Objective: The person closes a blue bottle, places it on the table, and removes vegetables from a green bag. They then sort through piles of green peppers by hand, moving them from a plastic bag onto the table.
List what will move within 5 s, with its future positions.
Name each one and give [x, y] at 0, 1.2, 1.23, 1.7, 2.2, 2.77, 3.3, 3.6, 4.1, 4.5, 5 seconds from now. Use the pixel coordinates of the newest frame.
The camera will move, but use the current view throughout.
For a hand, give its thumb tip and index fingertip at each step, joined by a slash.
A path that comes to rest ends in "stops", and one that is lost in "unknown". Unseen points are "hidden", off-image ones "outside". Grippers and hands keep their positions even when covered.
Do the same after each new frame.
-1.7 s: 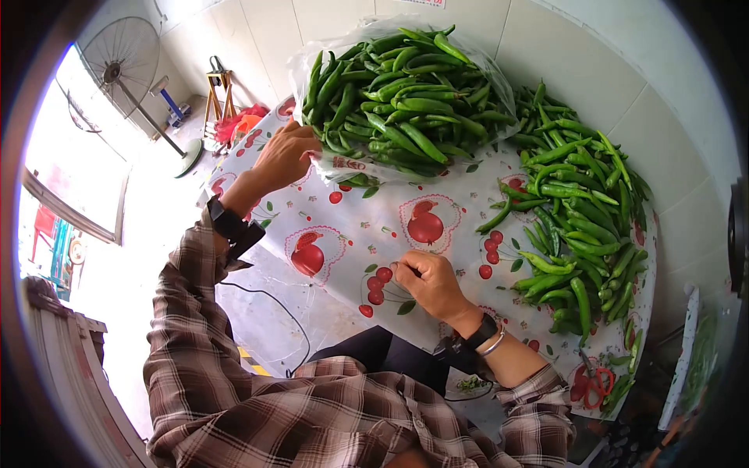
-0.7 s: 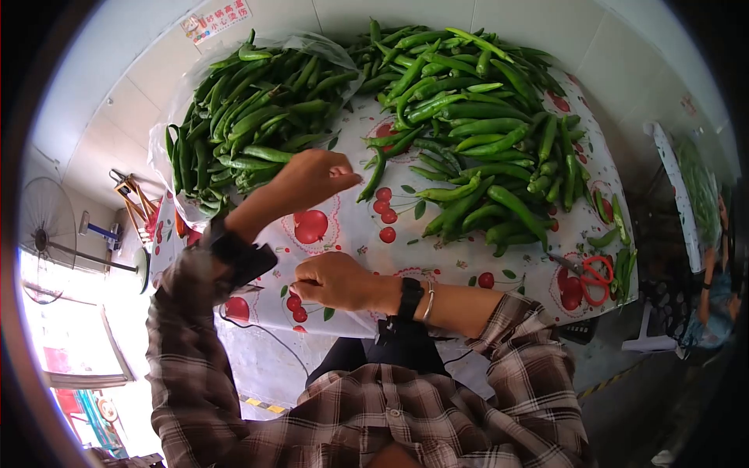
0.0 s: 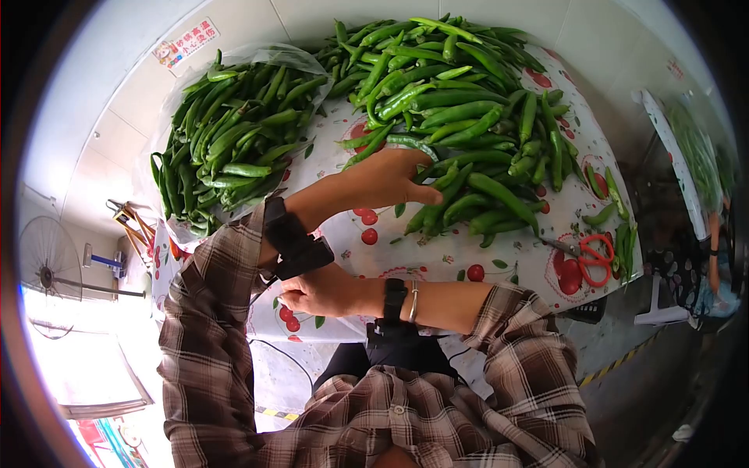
small bunch of green peppers: [440, 180] [401, 144] [391, 141] [163, 168] hidden hidden hidden hidden hidden hidden hidden
bunch of green peppers: [442, 205] [442, 205] [442, 205] [442, 205] [442, 205] [442, 205] [454, 203] [452, 200] [379, 188] [305, 192] [264, 182]
dark green pepper: hidden hidden hidden hidden hidden hidden hidden hidden [427, 199] [407, 206] [407, 206]
left hand: [436, 198]/[426, 170] [409, 184]/[393, 175] [402, 180]/[386, 173] [182, 176]/[180, 172] [205, 202]/[195, 195] [291, 170]/[296, 153] [443, 238]/[429, 179] [433, 227]/[425, 187] [356, 213]/[356, 182] [297, 221]/[295, 196] [261, 212]/[263, 186]
right hand: [286, 298]/[301, 298] [282, 296]/[295, 294] [281, 294]/[296, 293] [283, 293]/[306, 291] [279, 280]/[297, 291] [281, 283]/[299, 291] [291, 288]/[289, 284] [296, 293]/[297, 286] [284, 288]/[303, 288] [282, 287]/[303, 290] [281, 289]/[303, 295]

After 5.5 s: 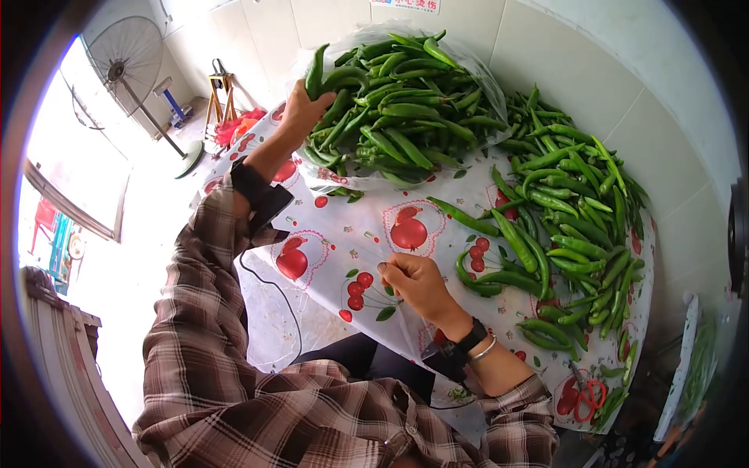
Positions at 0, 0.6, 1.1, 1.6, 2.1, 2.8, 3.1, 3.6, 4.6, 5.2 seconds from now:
bunch of long green peppers: [463, 218] [463, 218] [471, 220] [498, 176] [479, 283] [438, 226] [508, 252] [508, 270] [462, 186] [446, 152]
left hand: [336, 98]/[323, 88] [372, 118]/[376, 87] [463, 223]/[473, 213] [496, 190]/[503, 174] [474, 288]/[481, 269] [444, 240]/[453, 227] [501, 260]/[518, 242] [492, 274]/[535, 255] [489, 206]/[491, 206] [475, 147]/[479, 159]

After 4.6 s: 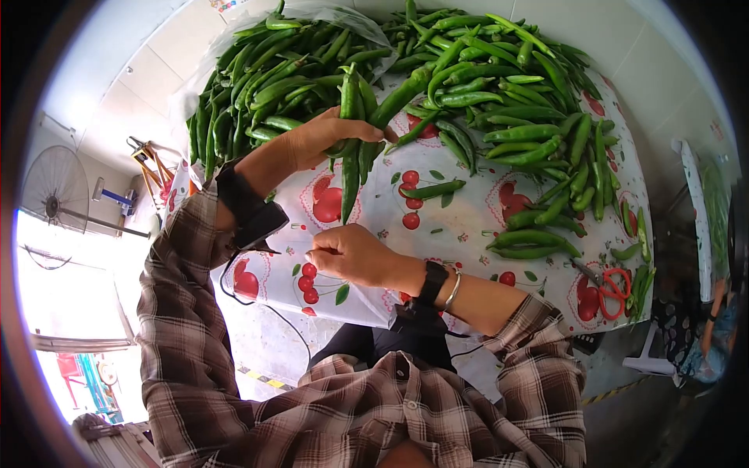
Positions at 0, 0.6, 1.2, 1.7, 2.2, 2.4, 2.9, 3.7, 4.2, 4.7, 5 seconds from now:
bunch of long green peppers: [360, 131] [316, 110] [176, 104] [210, 102] hidden hidden hidden hidden hidden hidden hidden
bunch of green peppers: [529, 243] [529, 243] [529, 243] [529, 243] [529, 243] [529, 243] [529, 243] [529, 243] [551, 228] [502, 213] [417, 183]
left hand: [380, 139]/[390, 137] [326, 91]/[342, 99] [204, 111]/[201, 104] [238, 118]/[199, 92] [241, 126]/[202, 90] [238, 128]/[203, 90] [321, 123]/[329, 103] [528, 264]/[568, 205] [528, 239]/[561, 213] [482, 207]/[506, 204] [376, 195]/[410, 180]
right hand: [312, 260]/[327, 262] [314, 260]/[333, 263] [311, 258]/[335, 264] [313, 257]/[335, 263] [313, 258]/[333, 265] [312, 258]/[332, 265] [313, 260]/[331, 265] [312, 267]/[316, 266] [306, 256]/[309, 254] [316, 259]/[326, 265] [312, 265]/[328, 266]

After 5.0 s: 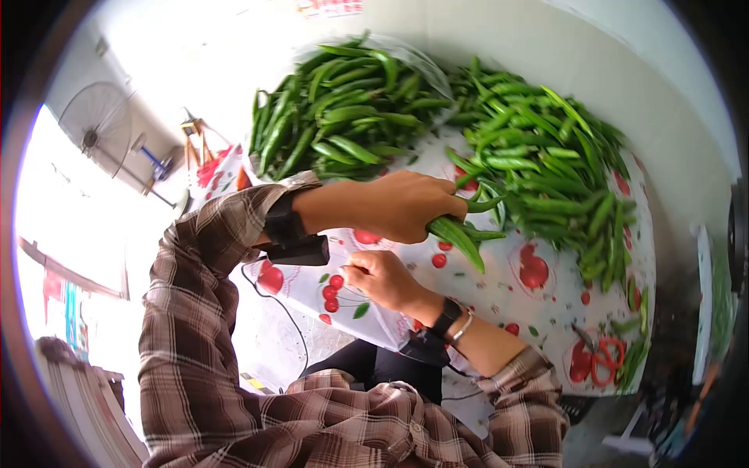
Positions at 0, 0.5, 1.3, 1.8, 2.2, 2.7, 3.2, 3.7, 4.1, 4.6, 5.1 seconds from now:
bunch of green peppers: [454, 227] [277, 119] [276, 101] hidden hidden hidden hidden hidden hidden hidden hidden
left hand: [419, 228]/[450, 222] [277, 143]/[282, 115] [283, 112]/[261, 87] [310, 132]/[318, 150] [411, 171]/[399, 206] [409, 181]/[391, 209] [410, 187]/[393, 216] stops
right hand: [345, 275]/[357, 281] [344, 271]/[362, 281] [345, 272]/[360, 281] [345, 271]/[353, 281] [344, 268]/[357, 275] [363, 239]/[368, 257] [377, 229]/[380, 248] [401, 227]/[402, 244] unknown

